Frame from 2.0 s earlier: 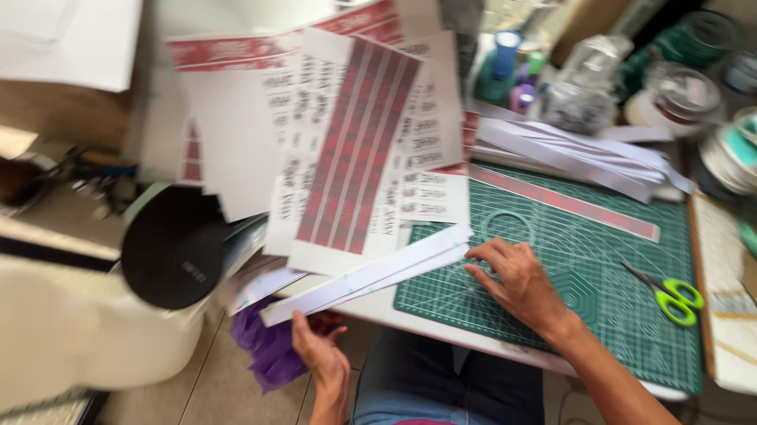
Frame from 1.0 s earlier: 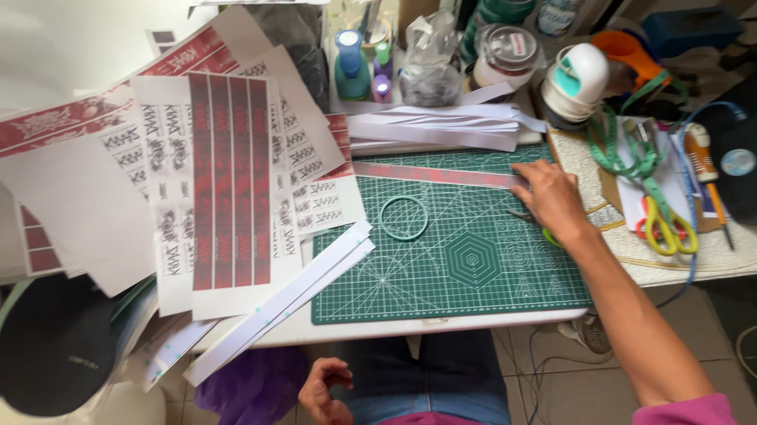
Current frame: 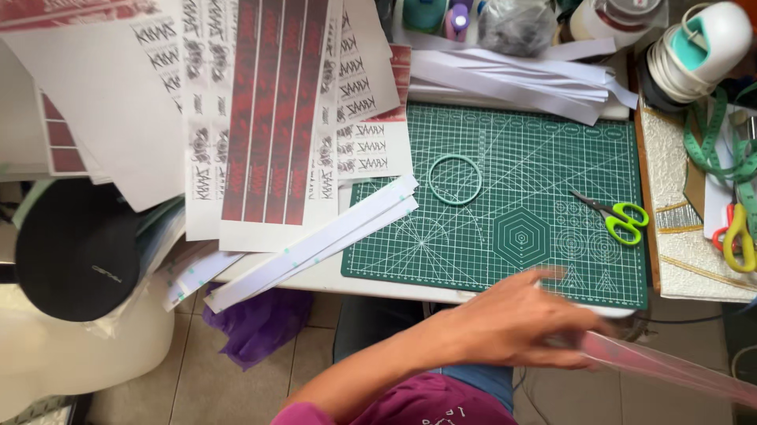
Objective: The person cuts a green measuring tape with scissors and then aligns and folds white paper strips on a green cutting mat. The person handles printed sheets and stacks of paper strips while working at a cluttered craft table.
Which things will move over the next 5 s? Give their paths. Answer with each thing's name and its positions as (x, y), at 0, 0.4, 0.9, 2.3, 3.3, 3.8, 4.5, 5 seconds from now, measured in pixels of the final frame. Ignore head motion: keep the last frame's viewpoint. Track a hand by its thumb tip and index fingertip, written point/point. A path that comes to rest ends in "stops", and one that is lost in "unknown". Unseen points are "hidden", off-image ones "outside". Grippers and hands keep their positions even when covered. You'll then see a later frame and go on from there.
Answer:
red printed paper strip: (668, 368) (552, 268) (491, 250) stops
single white ribbon strip: hidden hidden hidden hidden hidden (538, 326) (504, 306) (505, 268)
left hand: (592, 372)/(628, 332) (429, 281)/(430, 254) (393, 256)/(387, 236) (397, 275)/(395, 249) (391, 280)/(387, 255) (459, 320)/(474, 291) (360, 300)/(361, 297) (378, 257)/(376, 249)
right hand: (645, 261)/(649, 251) (659, 254)/(656, 249) (615, 269)/(630, 257) (560, 100)/(574, 82) (631, 79)/(640, 71) (682, 378)/(679, 358) (640, 331)/(630, 323) (618, 276)/(616, 266)

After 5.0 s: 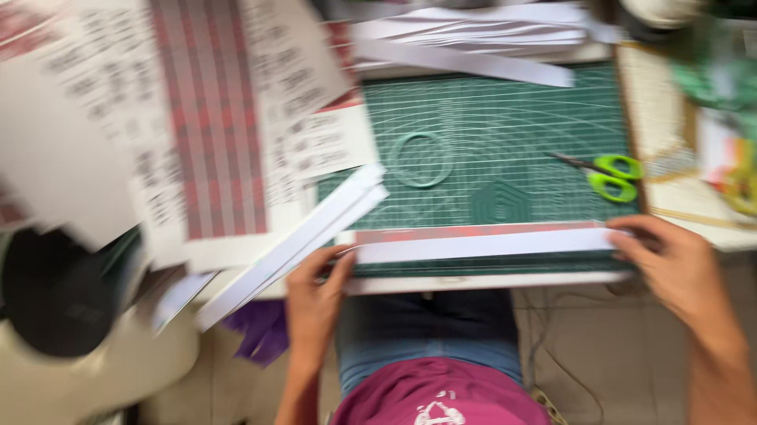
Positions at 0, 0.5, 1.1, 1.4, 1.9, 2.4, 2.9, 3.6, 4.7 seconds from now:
single white ribbon strip: (485, 246) (480, 235) (475, 240) (474, 234) (466, 235) (466, 234) (468, 233) (478, 233) (477, 234)
left hand: (350, 256)/(349, 248) (349, 241)/(343, 233) (344, 242)/(341, 234) (342, 238)/(339, 230) (341, 239)/(337, 229) (344, 239)/(336, 228) (345, 237)/(335, 229) (345, 236)/(339, 227) (345, 232)/(340, 225)
right hand: (610, 235)/(607, 224) (602, 224)/(621, 208) (608, 235)/(641, 215) (609, 232)/(639, 216) (603, 230)/(618, 222) (603, 232)/(625, 220) (602, 229)/(623, 218) (606, 235)/(621, 227) (608, 241)/(622, 235)

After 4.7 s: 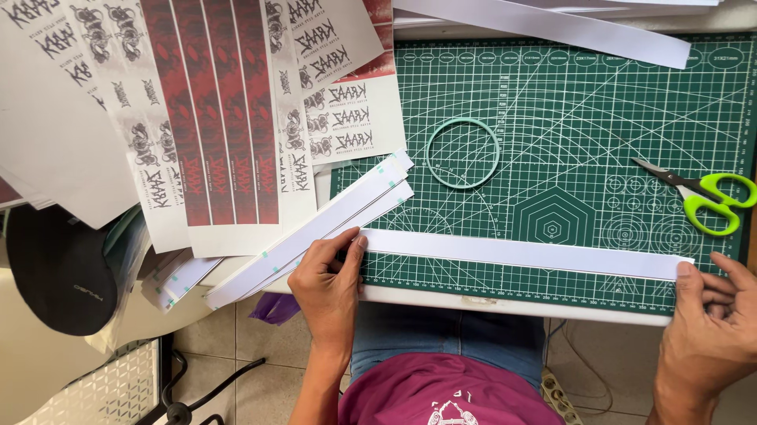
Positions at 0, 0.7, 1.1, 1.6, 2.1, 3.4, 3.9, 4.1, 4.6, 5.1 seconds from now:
single white ribbon strip: (520, 254) (507, 254) (501, 254) (503, 253) (512, 255) (503, 256) (507, 260) (507, 260) (499, 256) (498, 256)
left hand: (361, 239)/(357, 228) (356, 242)/(340, 223) (358, 243)/(342, 225) (358, 244)/(343, 224) (360, 242)/(345, 225) (361, 245)/(339, 222) (398, 266)/(395, 251) (554, 321)/(556, 292) (603, 323)/(608, 274) (604, 322)/(609, 275)
right hand: (688, 275)/(709, 270) (687, 267)/(718, 260) (683, 266)/(723, 257) (684, 267)/(720, 257) (683, 271)/(716, 263) (681, 270)/(721, 248) (702, 282)/(748, 260) (694, 287)/(713, 269) (668, 293)/(671, 274) (667, 292)/(670, 274)

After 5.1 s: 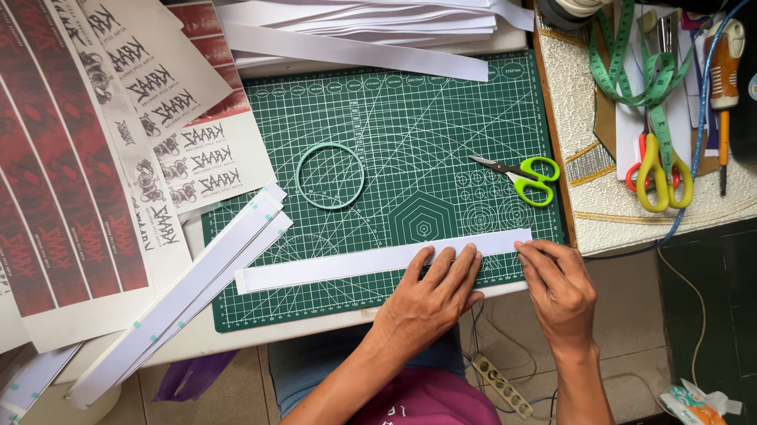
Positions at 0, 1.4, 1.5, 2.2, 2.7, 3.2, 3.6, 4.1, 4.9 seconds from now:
thin green tape roll: (330, 176) (414, 231) (420, 241) (418, 259) (410, 257) (410, 279) (419, 275) (420, 278) (429, 322)
left hand: (481, 294)/(476, 253) (404, 275)/(409, 260) (410, 287)/(417, 273) (386, 289)/(396, 282) (371, 272)/(384, 263) (389, 274)/(401, 267) (403, 281)/(422, 285) (398, 286)/(411, 285) (440, 385)/(428, 273)
right hand: (522, 257)/(519, 241) (487, 286)/(481, 266) (467, 284)/(461, 261) (468, 269)/(462, 241) (442, 293)/(438, 273) (423, 341)/(420, 310) (453, 316)/(421, 284) (460, 302)/(432, 290) (453, 292)/(426, 298)

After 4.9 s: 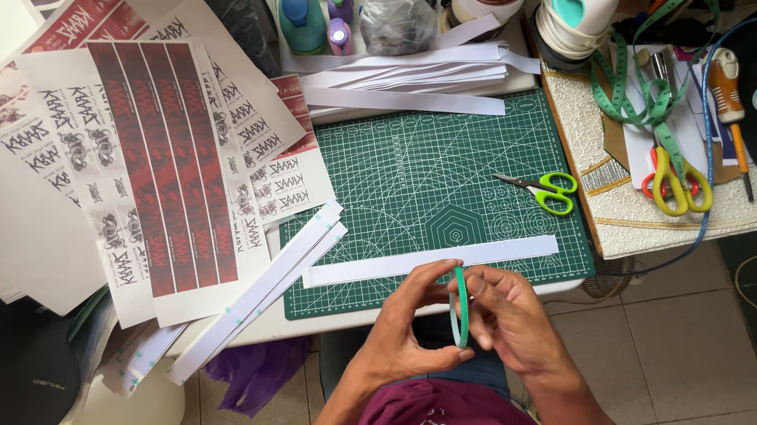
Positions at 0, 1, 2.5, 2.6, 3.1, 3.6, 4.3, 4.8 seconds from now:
thin green tape roll: (459, 307) (445, 290) (419, 282) (418, 283) (421, 295) (424, 335) (428, 345) (432, 349)
left hand: (467, 353)/(454, 257) (458, 327)/(438, 260) (446, 309)/(389, 250) (447, 311)/(392, 250) (449, 332)/(401, 253) (452, 385)/(435, 289) (463, 379)/(438, 299) (462, 386)/(442, 300)
right hand: (479, 280)/(456, 288) (467, 292)/(448, 288) (449, 310)/(451, 298) (449, 310)/(451, 298) (456, 319)/(456, 308) (455, 320)/(460, 307) (453, 314)/(453, 298) (451, 319)/(450, 302)

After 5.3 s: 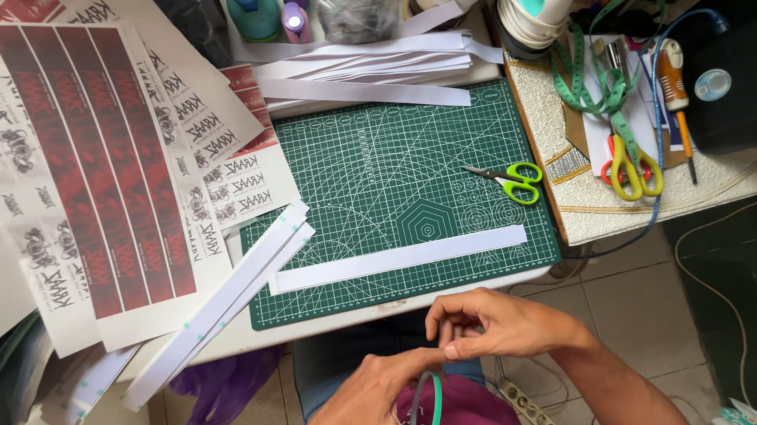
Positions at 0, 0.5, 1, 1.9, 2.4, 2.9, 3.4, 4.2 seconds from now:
thin green tape roll: (426, 399) (390, 361) (380, 357) (395, 362) (395, 364) (389, 355) (390, 347) (392, 356)
small green-handled scissors: (510, 181) (500, 185) (473, 317) (453, 333) (451, 333) (469, 331) (421, 327) (418, 319)
left hand: (439, 421)/(447, 351) (410, 415)/(400, 311) (402, 403)/(386, 303) (421, 409)/(404, 306) (420, 411)/(403, 308) (420, 396)/(389, 290) (429, 380)/(384, 285) (426, 385)/(404, 310)
right hand: (447, 343)/(432, 331) (512, 192)/(503, 163) (493, 339)/(461, 301) (489, 372)/(438, 323) (484, 367)/(439, 325) (491, 367)/(444, 316) (413, 337)/(409, 300) (413, 324)/(413, 297)

